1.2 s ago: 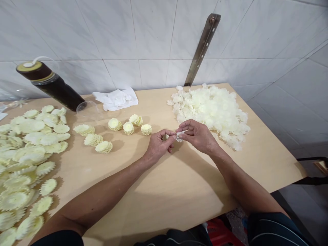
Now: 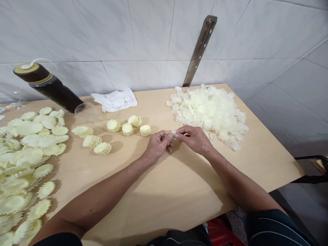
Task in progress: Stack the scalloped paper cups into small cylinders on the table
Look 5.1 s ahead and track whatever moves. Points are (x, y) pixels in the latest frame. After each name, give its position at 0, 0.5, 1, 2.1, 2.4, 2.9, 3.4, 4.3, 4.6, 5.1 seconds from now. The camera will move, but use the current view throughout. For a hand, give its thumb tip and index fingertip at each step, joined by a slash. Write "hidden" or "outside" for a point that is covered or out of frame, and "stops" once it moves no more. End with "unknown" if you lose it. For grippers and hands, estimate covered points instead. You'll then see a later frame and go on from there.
small stack of pale yellow scalloped paper cups: (165, 139) (164, 138) (167, 140) (168, 138) (171, 137) (171, 134) (173, 137) (167, 134) (169, 133) (171, 136)
left hand: (177, 133)/(173, 138) (175, 132)/(172, 137) (176, 132)/(171, 137) (171, 131)/(168, 129) (172, 129)/(170, 131) (164, 123)/(170, 128) (168, 127)/(172, 130) (170, 129)/(172, 133) (171, 131)/(174, 134) (174, 133)/(175, 133)
right hand: (173, 135)/(175, 137) (178, 130)/(180, 133) (205, 120)/(203, 113) (176, 134)/(173, 134) (185, 127)/(187, 131) (174, 133)/(176, 128) (173, 134)/(177, 135) (170, 134)/(167, 131) (170, 134)/(168, 133) (172, 133)/(171, 134)

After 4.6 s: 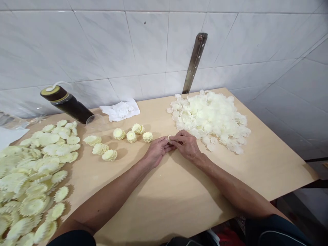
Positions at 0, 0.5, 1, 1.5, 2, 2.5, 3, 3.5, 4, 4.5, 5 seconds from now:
small stack of pale yellow scalloped paper cups: (170, 139) (172, 142) (173, 142) (173, 141) (173, 141) (172, 140) (174, 142) stops
thin translucent scalloped paper cup: hidden hidden (176, 137) (187, 130) hidden hidden hidden hidden hidden hidden hidden
left hand: (172, 137)/(174, 139) (174, 139)/(176, 139) (177, 143)/(176, 137) stops
right hand: (171, 140)/(169, 139) (173, 138)/(172, 140) (177, 135)/(178, 138) (189, 128)/(189, 132) (194, 129)/(189, 127) (175, 142)/(171, 140) (176, 140)/(173, 142) (182, 130)/(184, 134) (187, 135)/(185, 128) (181, 137)/(185, 124) (183, 133)/(188, 125)

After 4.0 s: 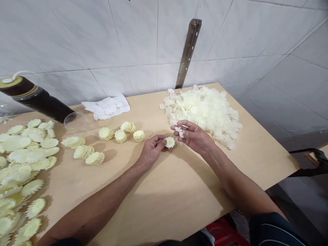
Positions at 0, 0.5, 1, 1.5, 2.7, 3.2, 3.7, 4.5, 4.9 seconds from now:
right hand: (181, 133)/(179, 125) (175, 135)/(179, 120) (177, 130)/(182, 122) (180, 128)/(181, 120) (170, 140)/(166, 139) (170, 138)/(167, 141) (179, 125)/(180, 129) (192, 124)/(189, 122) (171, 139)/(168, 138)

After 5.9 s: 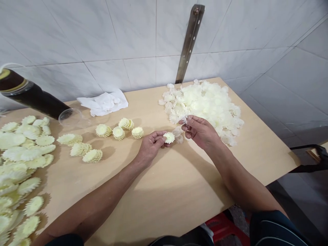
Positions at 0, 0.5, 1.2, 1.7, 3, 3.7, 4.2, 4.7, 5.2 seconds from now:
right hand: (186, 118)/(185, 122) (197, 115)/(193, 117) (170, 136)/(167, 135) (170, 133)/(169, 137) (171, 135)/(168, 136) (183, 120)/(183, 124) (194, 115)/(192, 115) (170, 137)/(167, 135) (170, 134)/(168, 137)

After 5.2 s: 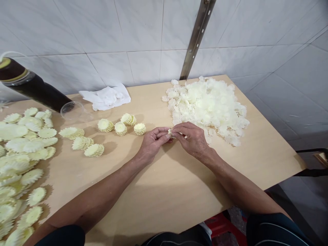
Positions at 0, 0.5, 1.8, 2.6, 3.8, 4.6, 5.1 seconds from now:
right hand: (173, 132)/(170, 134) (191, 114)/(190, 120) (179, 126)/(178, 130) (187, 122)/(185, 119) (176, 131)/(179, 139) (172, 133)/(170, 131) (174, 130)/(173, 132)

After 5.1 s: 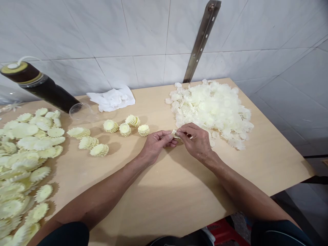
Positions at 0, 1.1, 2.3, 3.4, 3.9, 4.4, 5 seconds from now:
right hand: (178, 132)/(176, 134) (182, 132)/(179, 131) (192, 119)/(192, 125) (177, 134)/(173, 133) (178, 134)/(174, 134) (178, 133)/(175, 136) (193, 118)/(192, 123)

